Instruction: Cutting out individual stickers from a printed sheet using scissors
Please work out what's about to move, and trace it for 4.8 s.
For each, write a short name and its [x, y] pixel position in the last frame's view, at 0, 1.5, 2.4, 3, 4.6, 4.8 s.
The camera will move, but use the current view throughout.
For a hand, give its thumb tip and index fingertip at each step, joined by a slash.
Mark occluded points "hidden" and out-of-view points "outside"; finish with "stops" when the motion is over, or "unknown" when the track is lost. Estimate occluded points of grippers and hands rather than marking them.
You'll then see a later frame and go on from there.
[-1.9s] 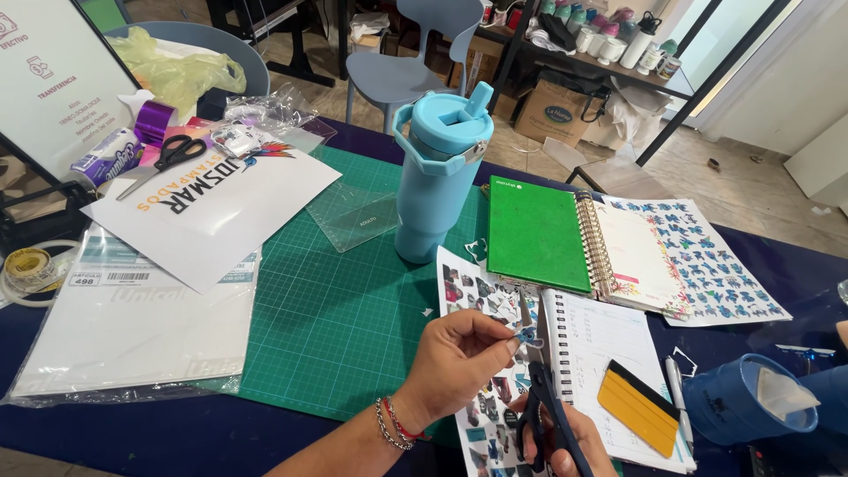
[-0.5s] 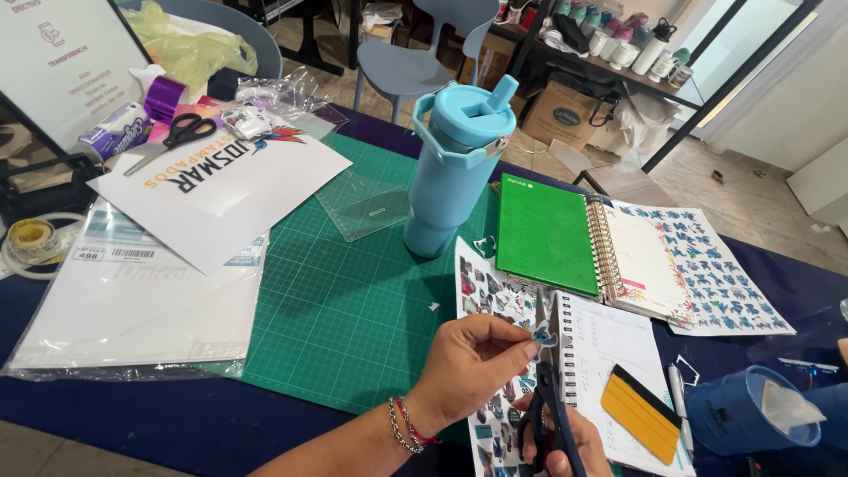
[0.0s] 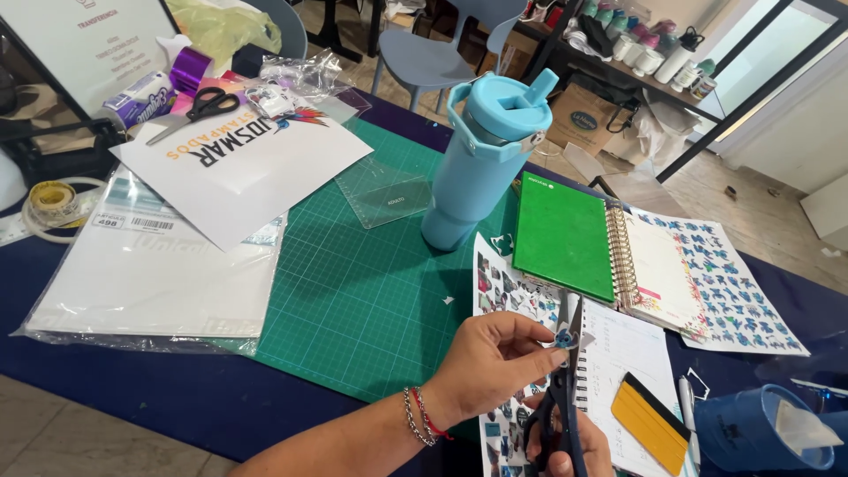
dark blue-handled scissors: [563, 376] [566, 379] [570, 393] [574, 400] hidden hidden
small blue cartoon sticker: [564, 341] [572, 347] [560, 339] [544, 340] [320, 228] [324, 227]
left hand: [562, 356]/[552, 346] [559, 354]/[559, 342] [546, 345]/[541, 327] [538, 349]/[525, 316] [314, 222]/[313, 219] [316, 230]/[318, 241]
right hand: [557, 447]/[527, 403] [586, 462]/[528, 406] [602, 470]/[539, 424] outside/[553, 436] unknown

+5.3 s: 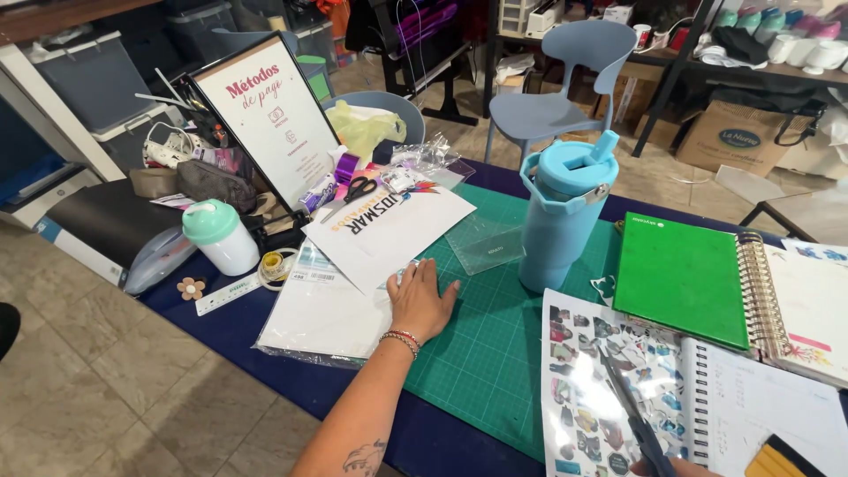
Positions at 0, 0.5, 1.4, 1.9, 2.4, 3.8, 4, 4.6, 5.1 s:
dark blue-handled scissors: [639, 425] [687, 422] [837, 410] [695, 415] [658, 427] [647, 446] [647, 450] [649, 446] [650, 435]
strip of blue cartoon stickers: hidden hidden [656, 374] [624, 311] [651, 350] [622, 380] [622, 385] [624, 376] [636, 347]
left hand: [457, 286]/[432, 264] [437, 282]/[428, 271] [661, 416]/[631, 374] [615, 338]/[625, 309] [630, 394]/[654, 340] [604, 409]/[646, 372] [603, 415]/[645, 377] [605, 407]/[644, 363] [617, 392]/[641, 336]

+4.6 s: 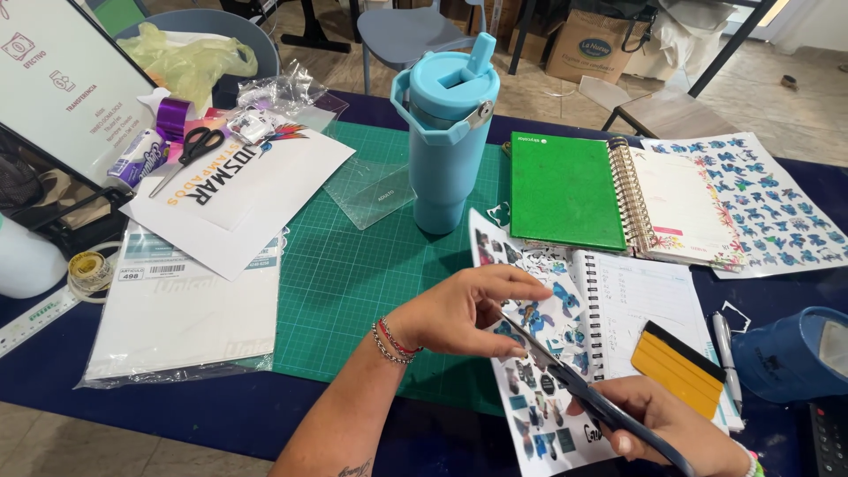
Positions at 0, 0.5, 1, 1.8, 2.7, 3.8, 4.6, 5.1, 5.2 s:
dark blue-handled scissors: [562, 372] [561, 360] [625, 309] [576, 332] [568, 339] [576, 341] [574, 341] [568, 347] [567, 348]
strip of blue cartoon stickers: [533, 315] [541, 282] [555, 306] hidden hidden hidden hidden hidden hidden
small blue cartoon sticker: hidden hidden hidden [539, 280] [551, 292] [555, 297] [553, 294] [540, 298] [540, 298]
left hand: [518, 352]/[551, 297] [527, 333]/[543, 268] [527, 348]/[547, 306] [534, 281]/[538, 265] [551, 301]/[534, 288] [555, 310]/[532, 300] [549, 307]/[528, 295] [539, 308]/[518, 296] [537, 309]/[518, 295]
right hand: [615, 439]/[567, 418] [599, 428]/[564, 410] [633, 374]/[601, 355] [589, 411]/[553, 365] [581, 415]/[543, 355] [590, 413]/[546, 363] [592, 413]/[548, 374] [592, 419]/[545, 385] [592, 419]/[544, 384]

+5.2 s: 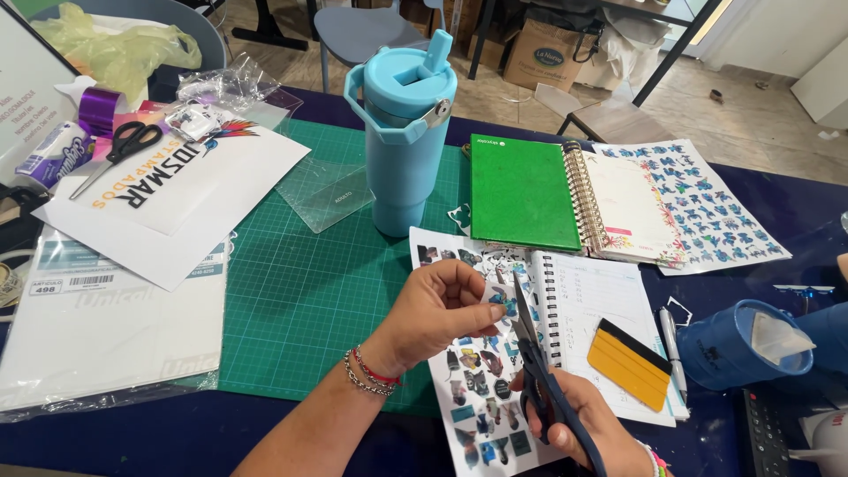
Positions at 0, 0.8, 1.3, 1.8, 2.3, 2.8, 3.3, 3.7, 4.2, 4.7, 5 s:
small blue cartoon sticker: [502, 303] [502, 303] [509, 297] [511, 295] [511, 292] [507, 287] [504, 281] [505, 294] stops
left hand: [500, 314]/[481, 301] [503, 314]/[482, 303] [508, 309]/[486, 299] [510, 306]/[487, 297] [509, 307]/[488, 298] [499, 296]/[488, 283] [497, 290]/[487, 277] [512, 313]/[503, 296] [514, 319]/[506, 300] [507, 312]/[498, 292] [512, 308]/[502, 300]
right hand: [556, 425]/[508, 390] [552, 423]/[509, 385] [548, 414]/[511, 380] [543, 409]/[511, 375] [540, 408]/[510, 374] [541, 406]/[511, 374] [536, 409]/[511, 376] [538, 414]/[503, 372] [552, 416]/[511, 373] stops

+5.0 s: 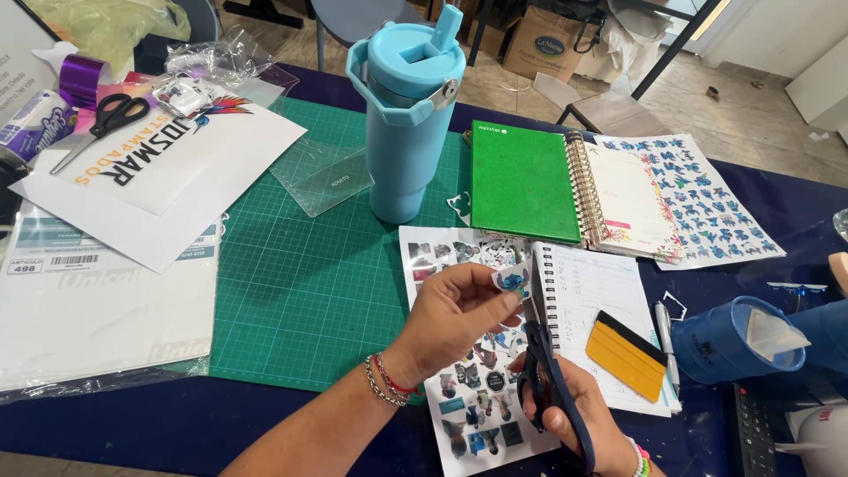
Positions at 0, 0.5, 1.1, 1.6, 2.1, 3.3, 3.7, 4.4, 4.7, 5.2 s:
small blue cartoon sticker: [513, 282] [512, 289] [511, 288] [516, 285] [517, 281] [499, 287] [499, 288] [509, 290] [518, 295] [520, 298]
left hand: [514, 301]/[504, 292] [519, 311]/[507, 303] [515, 307]/[499, 313] [521, 311]/[507, 326] [511, 296]/[508, 318] [499, 287]/[478, 312] [500, 286]/[479, 311] [506, 296]/[495, 306] [515, 309]/[503, 320] [518, 312]/[502, 324]
right hand: [548, 409]/[513, 369] [549, 416]/[507, 367] [551, 418]/[512, 373] [555, 414]/[515, 373] [555, 414]/[514, 375] [550, 427]/[510, 388] [548, 425]/[509, 387] [557, 423]/[505, 380] [562, 420]/[499, 371] [559, 427]/[499, 374]

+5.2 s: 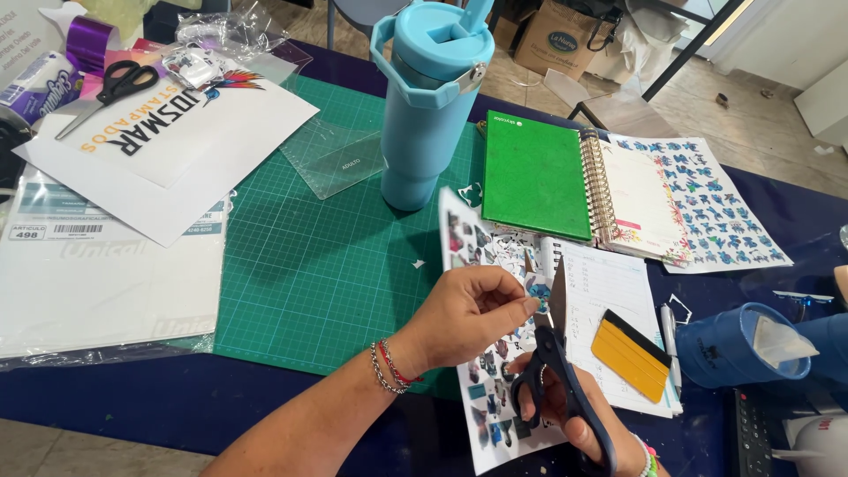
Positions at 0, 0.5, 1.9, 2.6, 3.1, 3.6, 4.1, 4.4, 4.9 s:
small blue cartoon sticker: [538, 291] [539, 293] [549, 299] [545, 299] [539, 292] [533, 285] [526, 281] [521, 276] [539, 268]
left hand: [535, 305]/[519, 317] [538, 301]/[520, 313] [539, 308]/[515, 324] [534, 303]/[515, 320] [529, 295]/[516, 309] [523, 284]/[514, 298] [518, 278]/[513, 288] [513, 270]/[507, 282] [531, 288]/[527, 258]
right hand: [575, 424]/[510, 367] [575, 423]/[515, 369] [570, 412]/[521, 361] [576, 414]/[530, 372] [573, 410]/[528, 370] [564, 406]/[529, 375] [558, 405]/[528, 378] [556, 404]/[525, 379] [558, 408]/[524, 367]

